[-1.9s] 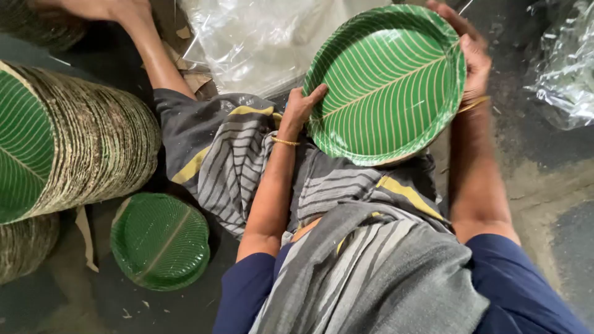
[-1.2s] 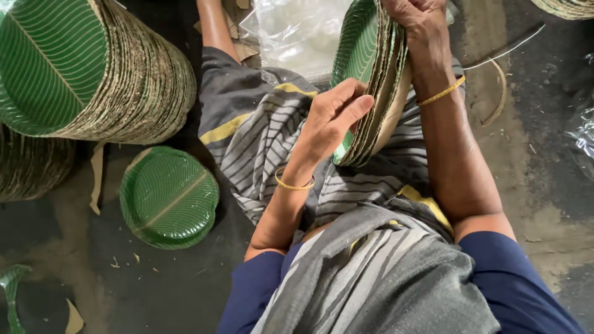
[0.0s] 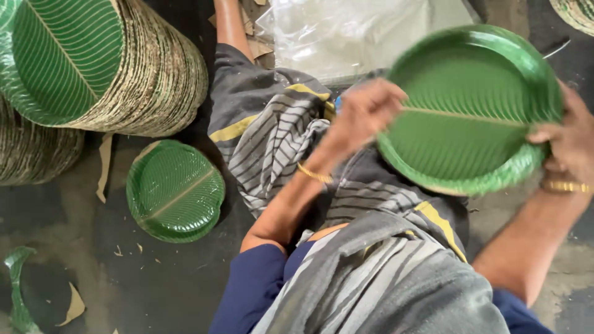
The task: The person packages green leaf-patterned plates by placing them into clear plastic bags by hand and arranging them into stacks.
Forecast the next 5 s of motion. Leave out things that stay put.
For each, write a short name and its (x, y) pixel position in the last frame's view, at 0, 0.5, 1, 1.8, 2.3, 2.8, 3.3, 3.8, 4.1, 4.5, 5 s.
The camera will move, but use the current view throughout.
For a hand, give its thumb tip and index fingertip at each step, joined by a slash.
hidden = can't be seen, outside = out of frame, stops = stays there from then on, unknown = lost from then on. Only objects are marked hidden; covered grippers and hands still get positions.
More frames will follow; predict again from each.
stack of green leaf-patterned plates: (469, 109) (462, 115) (462, 112) (463, 139) stops
clear plastic bag: hidden (357, 23) (368, 26) (411, 107) (405, 106) (412, 102) (395, 104) (424, 135) (457, 74) outside (434, 27)
left hand: (395, 107)/(399, 100) (357, 58)/(357, 27) (356, 11)/(356, 19) (449, 191)/(454, 174) (453, 164)/(455, 151) (444, 149)/(435, 145) (345, 33)/(346, 28) (364, 83)/(382, 65) (356, 100)/(364, 96) outside (358, 51)/(370, 42)
right hand: (535, 134)/(550, 81) (399, 137)/(425, 90) (396, 136)/(420, 91) (480, 126)/(480, 121) (478, 136)/(479, 133) (455, 132)/(451, 141) (468, 139)/(475, 128) (469, 132)/(456, 138) (532, 111)/(532, 104) (549, 63)/(556, 70) (495, 74)/(502, 69)

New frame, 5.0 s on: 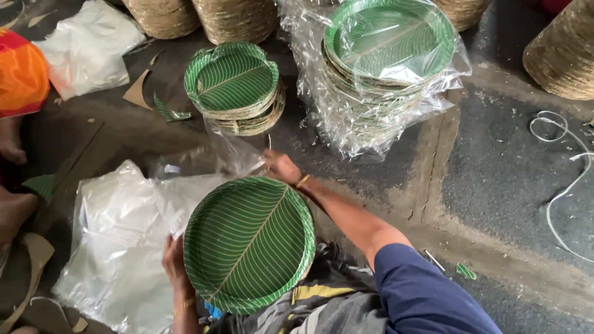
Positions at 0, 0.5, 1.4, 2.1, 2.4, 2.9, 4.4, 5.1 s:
stack of green leaf-patterned plates: (249, 245) (250, 248) (264, 216) (273, 192) (271, 169) hidden hidden hidden
clear plastic bag: (209, 190) (225, 205) (264, 209) (276, 195) (273, 172) hidden hidden hidden
left hand: (186, 241)/(186, 231) (181, 255)/(188, 261) (251, 282)/(247, 288) (228, 280)/(226, 280) (224, 296)/(223, 297) (219, 300)/(213, 304) outside outside
right hand: (263, 172)/(263, 168) (267, 178)/(256, 174) (322, 170)/(320, 167) (322, 200)/(320, 186) (326, 164)/(327, 156) unknown

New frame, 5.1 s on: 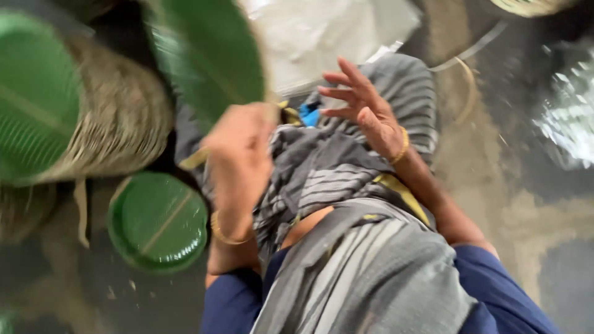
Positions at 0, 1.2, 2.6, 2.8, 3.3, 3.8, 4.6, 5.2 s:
bunch of green leaf-patterned plates: (209, 56) (450, 125) (497, 177) (495, 177) (469, 116) (414, 99) (416, 86) (418, 84)
uneven pile of green leaf-patterned plates: (534, 6) hidden outside outside (563, 31) stops
left hand: (264, 115)/(261, 114) (399, 83)/(430, 47) (495, 76)/(495, 56) (507, 47)/(521, 32) (478, 43)/(478, 43) (400, 135)/(392, 129) unknown
right hand: (362, 116)/(343, 64) (458, 189)/(466, 164) (491, 224)/(516, 209) (494, 224)/(519, 210) (491, 166)/(505, 137) (410, 123)/(430, 105) (459, 118)/(487, 97) (477, 93)/(488, 99)

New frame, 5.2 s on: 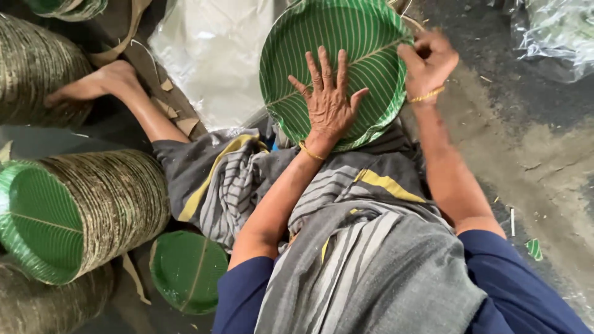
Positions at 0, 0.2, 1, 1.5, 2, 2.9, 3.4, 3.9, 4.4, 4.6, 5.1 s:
bunch of green leaf-patterned plates: (336, 72) (337, 65) (337, 65) (325, 77) (329, 73) (304, 114) (299, 98) (301, 96) (299, 96) (299, 102) (302, 94)
left hand: (366, 87)/(339, 50) (377, 70)/(347, 31) (379, 93)/(348, 49) (380, 102)/(343, 54) (369, 105)/(334, 58) (200, 111)/(184, 112) unknown
right hand: (401, 47)/(415, 48) (409, 40)/(424, 31) (400, 68)/(405, 65) (387, 75)/(396, 77) (388, 58)/(396, 58) (356, 112)/(340, 97) (352, 109)/(341, 99) (355, 108)/(343, 97) (356, 108)/(342, 97) (345, 107)/(337, 101) (376, 82)/(368, 73)

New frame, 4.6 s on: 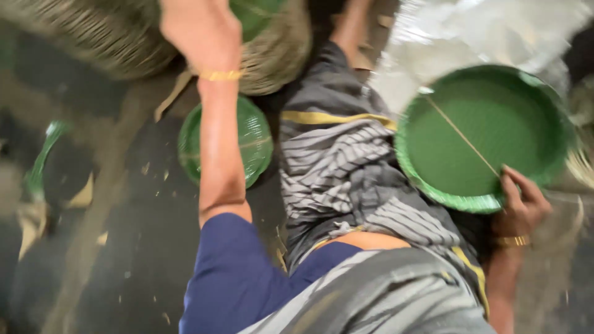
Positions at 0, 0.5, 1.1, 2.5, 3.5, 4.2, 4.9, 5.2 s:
bunch of green leaf-patterned plates: (483, 137) (506, 139) (467, 117) (446, 110) (447, 118) (450, 122) (524, 148) (557, 184)
left hand: outside (463, 213)/(486, 204) (415, 144)/(431, 128) (437, 144)/(441, 131) (405, 139)/(409, 120) (429, 149)/(435, 129) (466, 150)/(478, 117) (462, 160)/(481, 157)
right hand: (508, 181)/(508, 171) (530, 192)/(530, 180) (467, 166)/(484, 144) (415, 170)/(446, 140) (439, 173)/(453, 149) (446, 172)/(454, 159) (533, 197)/(559, 166) outside

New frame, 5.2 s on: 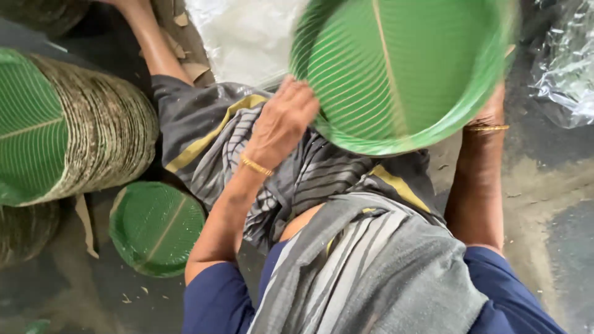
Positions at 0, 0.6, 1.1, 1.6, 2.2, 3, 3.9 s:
bunch of green leaf-patterned plates: (399, 65) (380, 69) (388, 75) (385, 71) (381, 69) (374, 74) (382, 87)
clear plastic bag: hidden hidden hidden (279, 17) (275, 13) (275, 13) (314, 104)
left hand: (307, 113)/(314, 101) (325, 92)/(321, 78) (312, 64)/(318, 74) (309, 32)/(307, 26) (329, 31)/(320, 20) outside/(268, 6) (374, 162)/(368, 150)
right hand: (492, 49)/(462, 41) (426, 84)/(437, 44) (331, 90)/(356, 40) (330, 86)/(355, 40) (329, 90)/(350, 42) (327, 92)/(345, 44) (363, 90)/(361, 89)

